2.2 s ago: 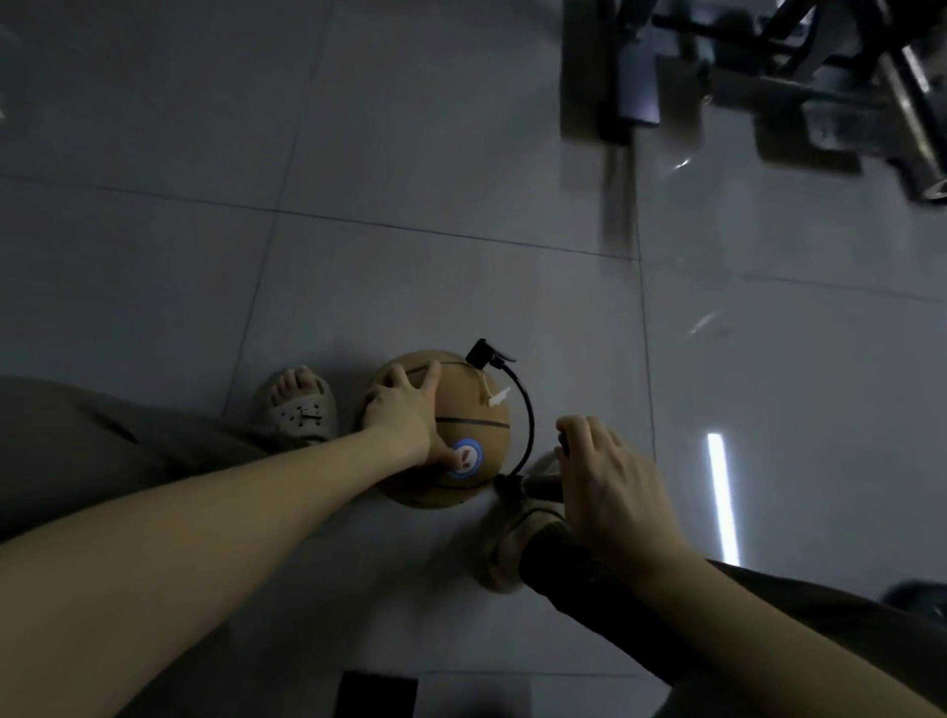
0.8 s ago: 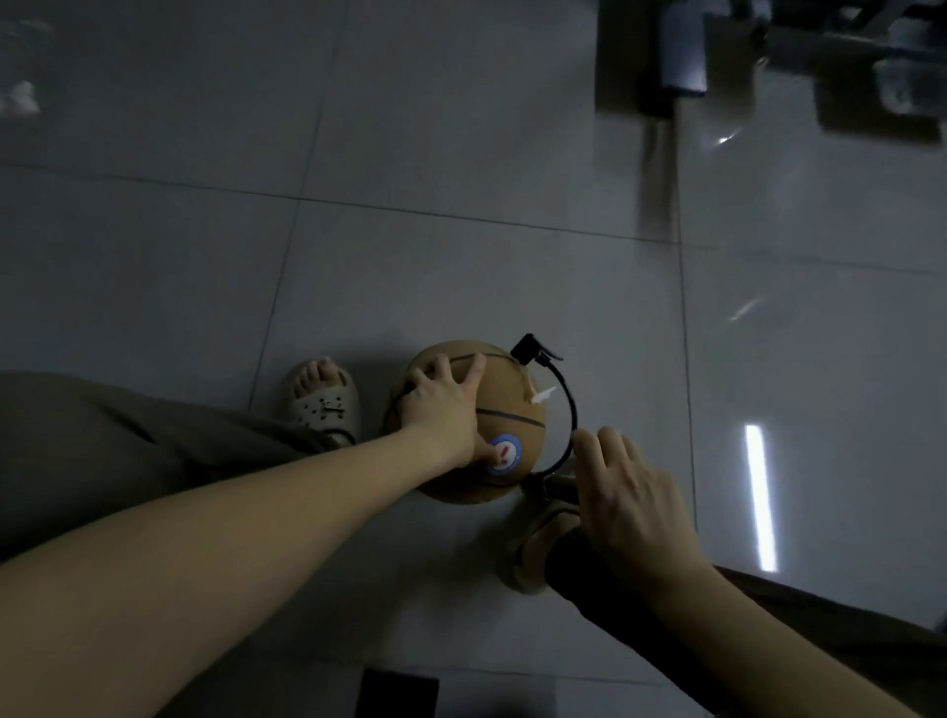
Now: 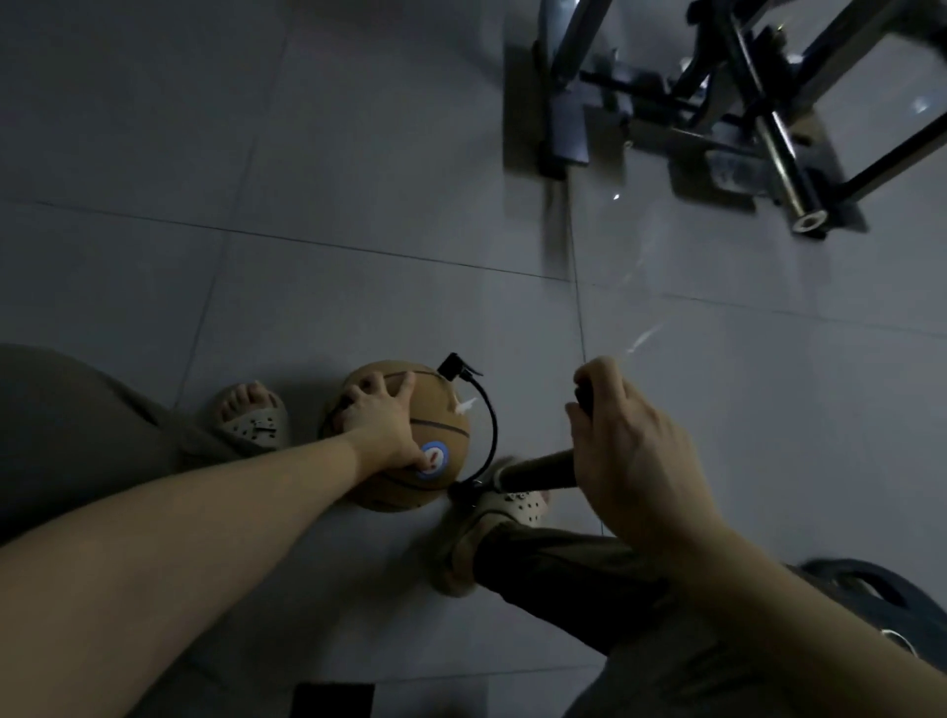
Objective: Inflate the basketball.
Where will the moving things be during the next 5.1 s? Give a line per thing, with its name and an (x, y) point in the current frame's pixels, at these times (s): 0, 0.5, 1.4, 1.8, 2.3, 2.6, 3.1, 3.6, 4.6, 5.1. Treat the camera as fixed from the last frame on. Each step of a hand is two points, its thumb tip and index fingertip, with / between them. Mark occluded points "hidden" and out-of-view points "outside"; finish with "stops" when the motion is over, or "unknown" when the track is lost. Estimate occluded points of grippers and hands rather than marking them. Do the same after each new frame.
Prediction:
black air pump with hose: (545, 471) (486, 469) (507, 482) (485, 473) (484, 481) (527, 485) (494, 474) (482, 477) (482, 474) (486, 486)
left hand: (434, 460)/(411, 368) (438, 458)/(415, 376) (434, 459)/(403, 377) (441, 456)/(392, 381) (424, 472)/(384, 384) (413, 457)/(371, 384) (414, 455)/(376, 382) (416, 452)/(380, 382) (416, 448)/(378, 380) (423, 452)/(382, 381)
right hand: (567, 407)/(577, 395) (499, 449)/(500, 441) (530, 427)/(535, 416) (501, 447)/(504, 437) (494, 443)/(499, 437) (545, 408)/(559, 398) (508, 443)/(509, 433) (485, 450)/(490, 436) (498, 453)/(501, 443) (492, 450)/(500, 442)

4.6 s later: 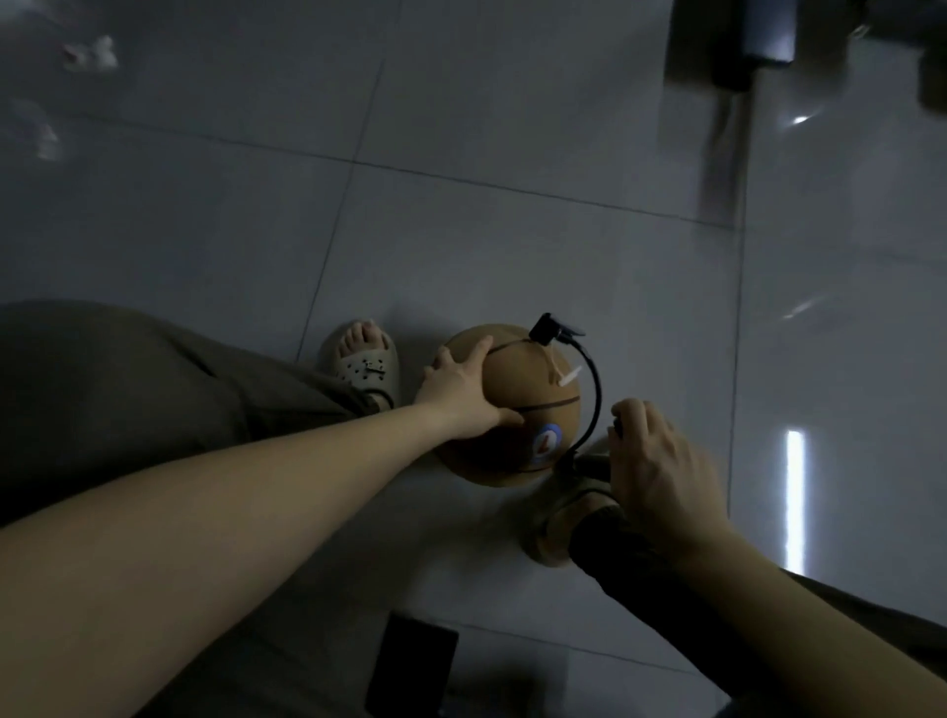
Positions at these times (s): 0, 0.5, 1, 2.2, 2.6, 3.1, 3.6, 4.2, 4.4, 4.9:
black air pump with hose: (596, 465) (602, 484) (611, 481) (658, 510) (630, 530) (610, 473) (599, 476) (613, 499) (614, 477) (591, 468)
left hand: (521, 418)/(488, 336) (529, 425)/(492, 338) (528, 424)/(494, 339) (526, 414)/(494, 331) (530, 418)/(501, 333) (540, 418)/(506, 333) (541, 415)/(507, 330) (540, 423)/(507, 337) (541, 421)/(507, 336) (544, 429)/(514, 344)
right hand: (619, 443)/(624, 433) (615, 444)/(627, 436) (643, 446)/(648, 434) (694, 448)/(698, 393) (656, 542)/(656, 425) (626, 470)/(641, 405) (603, 469)/(614, 399) (629, 520)/(630, 441) (638, 487)/(633, 416) (597, 478)/(597, 424)

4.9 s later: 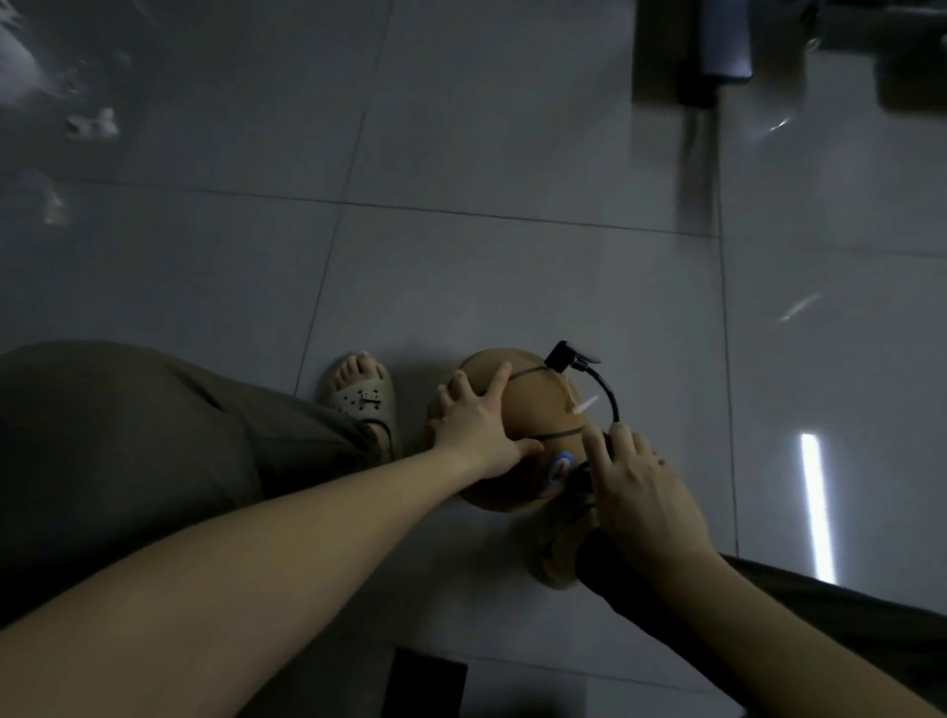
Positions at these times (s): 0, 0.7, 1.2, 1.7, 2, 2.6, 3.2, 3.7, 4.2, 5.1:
brown basketball: (507, 429) (499, 440) (508, 427) (501, 434) (499, 438) (496, 430) (497, 436) (501, 437) (508, 431) (504, 449)
black air pump with hose: (586, 480) (628, 522) (593, 477) (604, 498) (641, 533) (588, 478) (626, 514) (615, 515) (589, 485) (631, 561)
left hand: (539, 444)/(503, 363) (530, 449)/(489, 365) (530, 435)/(486, 357) (532, 437)/(485, 355) (530, 442)/(472, 365) (521, 443)/(468, 370) (528, 440)/(475, 359) stops
right hand: (593, 490)/(589, 435) (642, 503)/(641, 449) (602, 482)/(603, 437) (619, 458)/(616, 409) (660, 466)/(660, 438) (604, 461)/(603, 433) (645, 434)/(640, 379) (636, 463)/(637, 409) (592, 466)/(593, 425) (645, 477)/(646, 428)

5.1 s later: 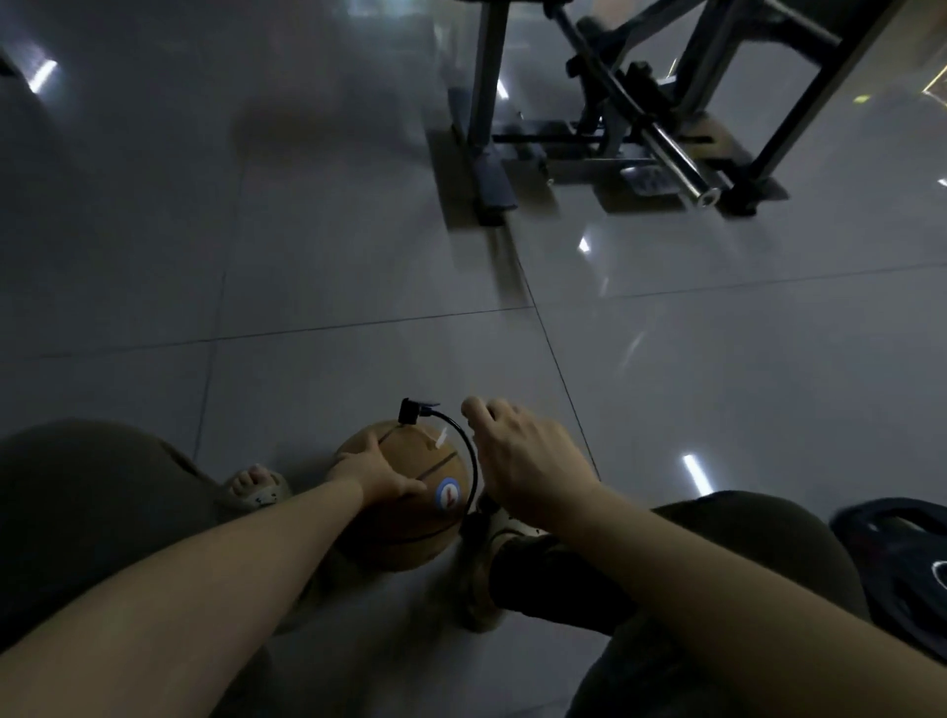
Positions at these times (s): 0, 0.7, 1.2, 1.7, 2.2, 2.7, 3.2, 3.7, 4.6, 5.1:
black air pump with hose: (482, 506) (469, 464) (475, 483) (474, 480) (470, 486) (487, 467) (467, 481) stops
left hand: (429, 489)/(365, 428) (422, 497)/(370, 431) (423, 503)/(366, 432) (428, 505)/(371, 431) (426, 504)/(375, 433) (436, 514)/(375, 436) (423, 519)/(364, 443) (421, 510)/(362, 441) stops
right hand: (474, 443)/(466, 411) (461, 473)/(452, 437) (470, 432)/(459, 406) (477, 437)/(467, 416) (460, 477)/(458, 439) (480, 389)/(482, 384) (479, 441)/(476, 430) (463, 467)/(465, 452) (477, 434)/(477, 426) (462, 459)/(465, 447)

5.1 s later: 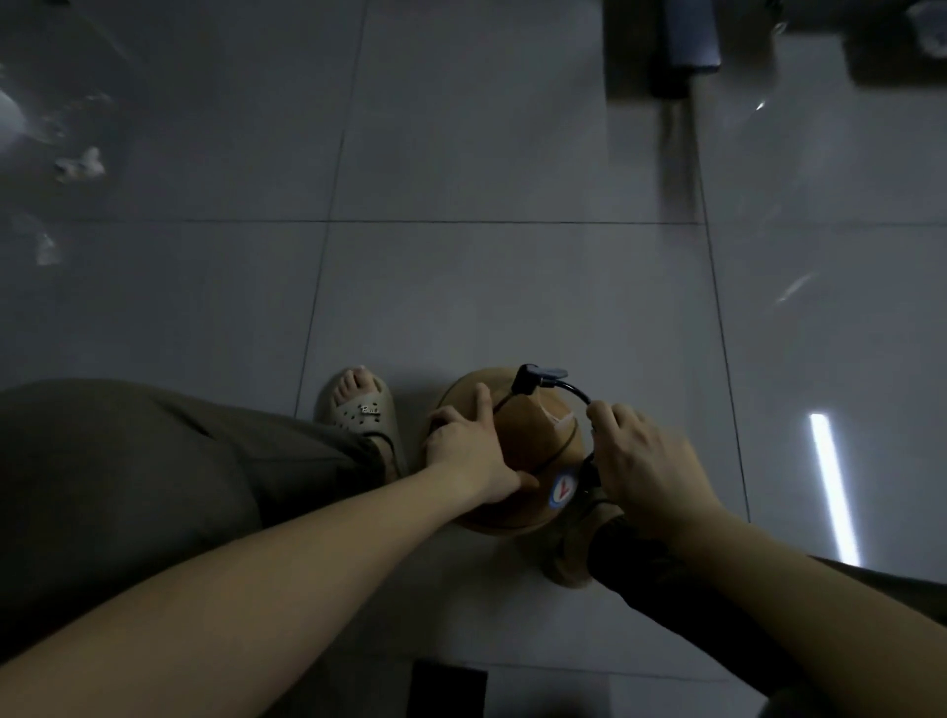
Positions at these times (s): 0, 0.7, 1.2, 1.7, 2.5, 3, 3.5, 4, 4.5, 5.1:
black air pump with hose: (592, 471) (628, 486) (599, 466) (594, 473) (602, 475) (586, 475) (639, 483) (601, 475) (594, 477) (613, 496)
right hand: (594, 441)/(599, 423) (650, 407)/(665, 405) (605, 439)/(610, 421) (599, 424)/(601, 397) (614, 419)/(621, 413) (595, 449)/(598, 431) (665, 393)/(686, 393) (613, 431)/(620, 428) (599, 440)/(601, 417) (631, 437)/(644, 443)

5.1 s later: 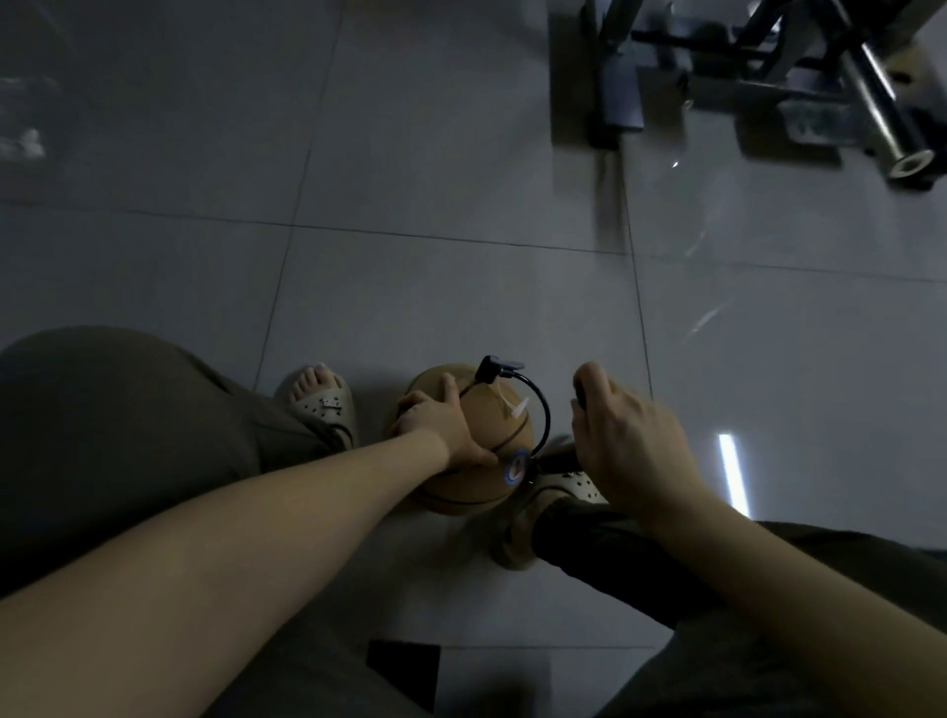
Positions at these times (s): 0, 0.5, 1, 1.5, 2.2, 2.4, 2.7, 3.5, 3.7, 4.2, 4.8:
brown basketball: (463, 438) (466, 428) (466, 430) (451, 440) (462, 434) (461, 435) (459, 439) (452, 424) (454, 420) (458, 430) (458, 439)
black air pump with hose: (559, 460) (550, 450) (540, 454) (576, 454) (542, 457) (538, 456) (543, 457) (580, 445) (580, 445) (550, 449) (564, 450)
left hand: (499, 459)/(443, 371) (501, 444)/(453, 363) (501, 447)/(452, 365) (481, 455)/(410, 377) (490, 458)/(436, 372) (487, 462)/(437, 374) (481, 440)/(438, 369) (460, 414)/(416, 361) (465, 404)/(421, 359) (478, 411)/(435, 368) (477, 427)/(436, 375)
right hand: (575, 402)/(585, 405) (561, 413)/(563, 410) (546, 423)/(549, 413) (597, 385)/(611, 383) (551, 420)/(556, 418) (546, 418)/(552, 416) (547, 406)/(554, 400) (463, 431)/(480, 416) (466, 417)/(485, 404) (544, 408)/(578, 362) (568, 466)/(579, 450)

